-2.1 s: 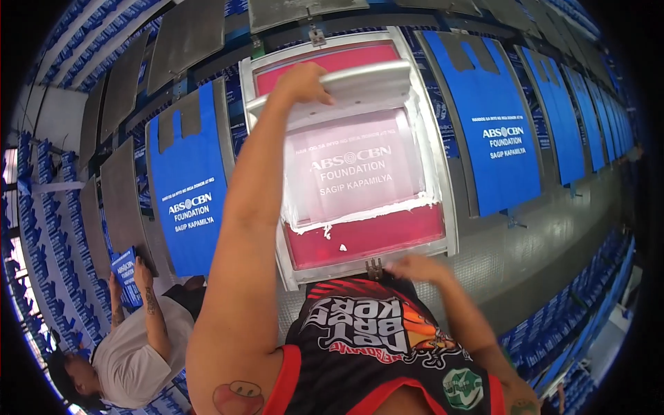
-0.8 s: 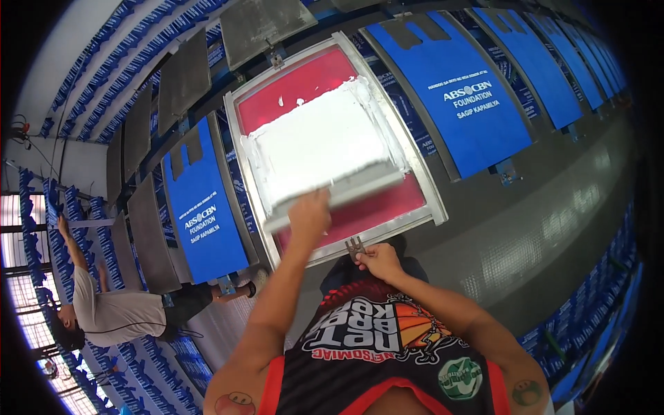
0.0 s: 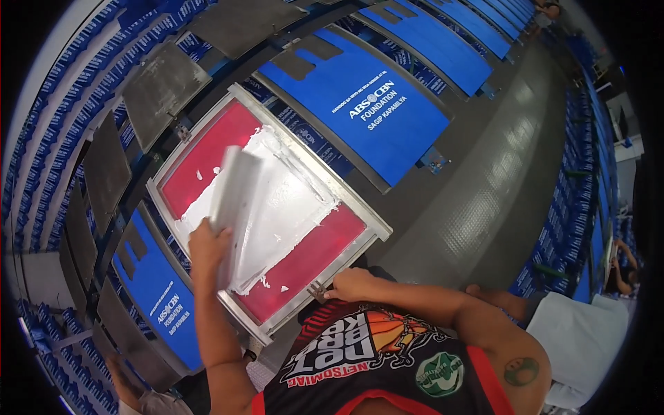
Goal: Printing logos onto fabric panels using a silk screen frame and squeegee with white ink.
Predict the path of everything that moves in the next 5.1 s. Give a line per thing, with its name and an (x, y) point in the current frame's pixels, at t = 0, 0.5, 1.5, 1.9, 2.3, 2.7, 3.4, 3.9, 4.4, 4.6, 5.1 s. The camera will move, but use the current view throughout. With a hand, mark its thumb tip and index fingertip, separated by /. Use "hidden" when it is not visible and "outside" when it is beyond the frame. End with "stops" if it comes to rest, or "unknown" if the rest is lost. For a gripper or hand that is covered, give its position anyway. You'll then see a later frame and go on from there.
aluminum silk screen frame with red mesh: (268, 207) (266, 208) (434, 70) (427, 64) (420, 65) (426, 63) (423, 67) stops
metal-handled squeegee: (232, 218) (207, 255) (410, 67) (412, 60) (410, 67) (421, 31) (430, 36) (446, 35) (427, 33) (426, 49) (432, 45)
left hand: (224, 231)/(213, 220) (195, 267)/(193, 264) (410, 64)/(400, 67) (412, 57)/(402, 61) (411, 63)/(400, 68) (423, 37)/(411, 28) (425, 35)/(424, 30) (438, 28)/(441, 31) (427, 36)/(421, 32) (430, 54)/(423, 49) (429, 46)/(429, 42)
right hand: (327, 294)/(339, 290) (355, 194)/(358, 202) (497, 79)/(495, 92) (483, 62)/(482, 74) (478, 64)/(476, 73) (486, 111)/(484, 118) stops

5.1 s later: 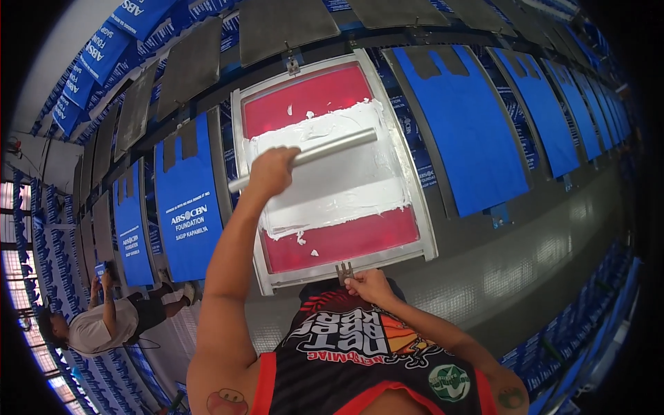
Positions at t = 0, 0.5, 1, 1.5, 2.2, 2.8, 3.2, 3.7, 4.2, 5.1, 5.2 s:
metal-handled squeegee: (304, 161) (319, 201) (335, 218) (317, 156) (330, 210) (298, 110) (304, 132) (331, 210) (316, 121) (308, 111) (303, 103)
left hand: (289, 164)/(301, 155) (302, 204)/(313, 192) (300, 233)/(306, 221) (275, 181)/(269, 171) (278, 222)/(280, 221) (301, 123)/(297, 106) (305, 144)/(301, 130) (295, 229)/(287, 221) (272, 141)/(269, 133) (313, 118)/(311, 103) (309, 112)/(309, 94)
right hand: (348, 280)/(350, 284) (349, 279)/(351, 282) (387, 207)/(386, 198) (376, 149)/(373, 145) (389, 188)/(383, 186) (362, 252)/(373, 259) (362, 270)/(370, 262) (388, 201)/(386, 193) (369, 119)/(366, 105) (348, 284)/(348, 286) (346, 289)/(344, 288)

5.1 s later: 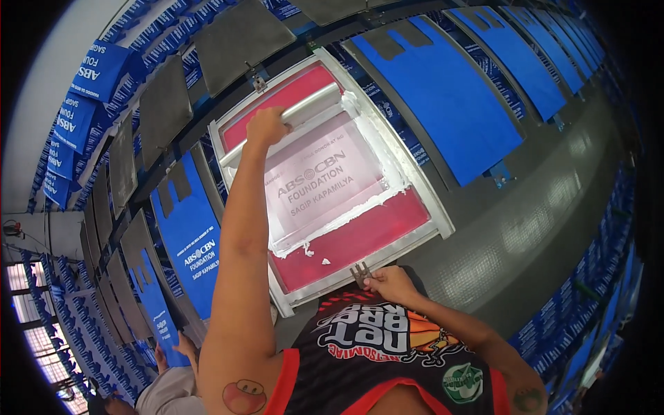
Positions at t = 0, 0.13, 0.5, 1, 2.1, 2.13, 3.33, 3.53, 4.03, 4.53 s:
aluminum silk screen frame with red mesh: (322, 178) (323, 182) (322, 178) (317, 172) (400, 128) (409, 120) (431, 111) (428, 113) (428, 108) (439, 101)
metal-handled squeegee: (283, 124) (276, 118) (283, 128) (337, 235) (336, 148) (352, 139) (418, 63) (438, 99) (472, 139) (466, 140)
left hand: (290, 130)/(284, 115) (284, 125)/(280, 108) (291, 136)/(287, 118) (340, 232)/(340, 225) (313, 139)/(309, 140) (334, 130)/(328, 132) (422, 69)/(418, 56) (437, 101)/(441, 92) (471, 142)/(471, 130) (441, 166)/(436, 158)
right hand: (366, 281)/(367, 283) (364, 288)/(362, 287) (366, 280)/(365, 282) (364, 273)/(364, 274) (496, 148)/(488, 158) (506, 141)/(498, 151) (496, 199)/(492, 204) (490, 203)/(490, 208) (488, 195)/(487, 200) (500, 126)/(496, 115)

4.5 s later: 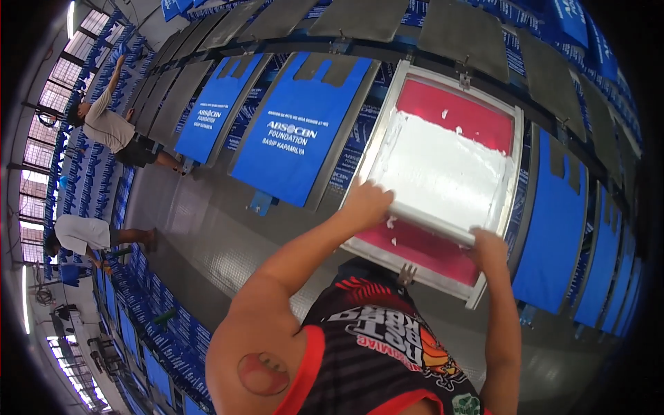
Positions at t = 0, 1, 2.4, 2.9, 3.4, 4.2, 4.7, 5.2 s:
aluminum silk screen frame with red mesh: (441, 176) (441, 176) (447, 192) (446, 179) (443, 179) (441, 180) (460, 191) (452, 188)
metal-handled squeegee: (425, 222) (441, 172) (459, 118) (425, 215) (443, 155) (391, 151) (409, 156) (410, 156)
left hand: (384, 214)/(387, 206) (394, 164)/(392, 156) (451, 127)/(457, 114) (417, 209)/(427, 205) (436, 156)/(443, 152) (381, 146)/(378, 142) (406, 149)/(403, 146) (406, 150)/(403, 146)
right hand: (470, 248)/(475, 236) (484, 209)/(483, 200) (402, 288)/(396, 289) (397, 278)/(394, 281) (396, 283)/(393, 287) (501, 263)/(487, 268) (504, 266)/(492, 272) (505, 259)/(498, 266)

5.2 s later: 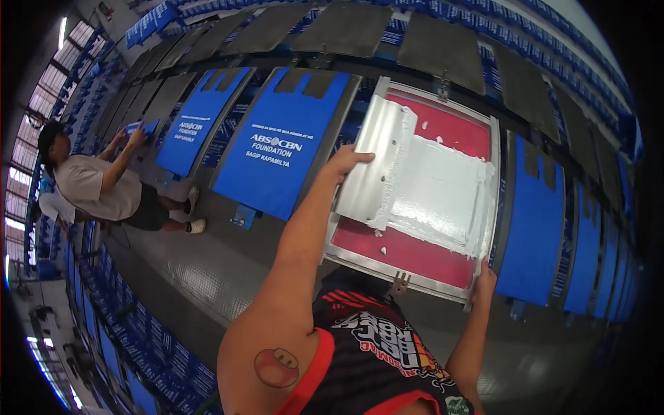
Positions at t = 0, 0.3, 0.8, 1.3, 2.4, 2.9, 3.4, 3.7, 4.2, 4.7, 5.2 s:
aluminum silk screen frame with red mesh: (422, 191) (421, 186) (421, 190) (431, 189) (425, 178) (425, 178) (425, 178) (420, 192) (430, 198) (425, 195) (424, 190)
metal-handled squeegee: (378, 163) (373, 165) (411, 153) (429, 208) (418, 208) (422, 194) (434, 140) (436, 127) (435, 127) (435, 136) (410, 241)
left hand: (374, 157)/(371, 154) (373, 159)/(371, 155) (408, 169)/(401, 148) (417, 212)/(423, 199) (374, 189)/(376, 187) (374, 183)/(375, 176) (430, 144)/(433, 130) (435, 138)/(437, 124) (433, 135)/(437, 122) (433, 143)/(438, 131) (407, 233)/(413, 230)
right hand: (484, 257)/(477, 265) (481, 263)/(486, 265) (396, 289)/(392, 293) (400, 293)/(403, 289) (467, 224)/(465, 215) (468, 211)/(466, 205) (448, 213)/(455, 216) (387, 290)/(380, 297) (395, 295)/(388, 296) (389, 294)/(384, 295) (388, 287)/(384, 290)

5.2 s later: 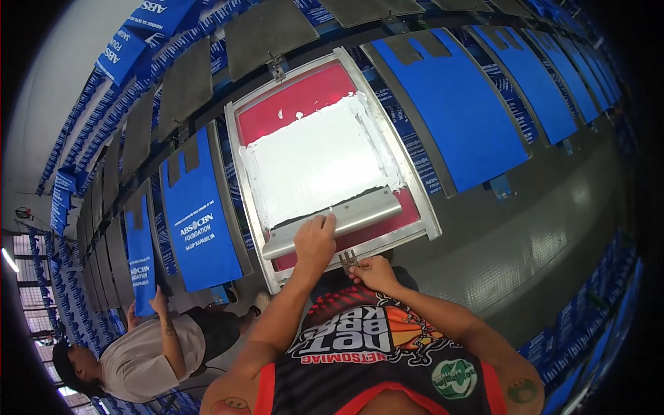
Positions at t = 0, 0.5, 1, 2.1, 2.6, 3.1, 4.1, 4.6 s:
aluminum silk screen frame with red mesh: (322, 166) (319, 166) (307, 170) (322, 167) (317, 169) (318, 169) (314, 167) (314, 167)
metal-handled squeegee: (332, 224) (307, 156) (252, 183) (262, 185) (267, 187) (269, 162) (327, 209) (301, 137)
left hand: (324, 220)/(327, 213) (304, 159)/(307, 148) (250, 180)/(246, 176) (251, 183)/(251, 181) (258, 186)/(258, 181) (277, 179)/(261, 159) (320, 216)/(319, 203) (267, 168)/(259, 162)
right hand: (352, 269)/(352, 273) (355, 273)/(355, 276) (416, 193)/(425, 194) (417, 180)/(417, 190) (424, 178)/(428, 184) (364, 260)/(365, 267) (374, 193)/(370, 170) (353, 127)/(350, 119)

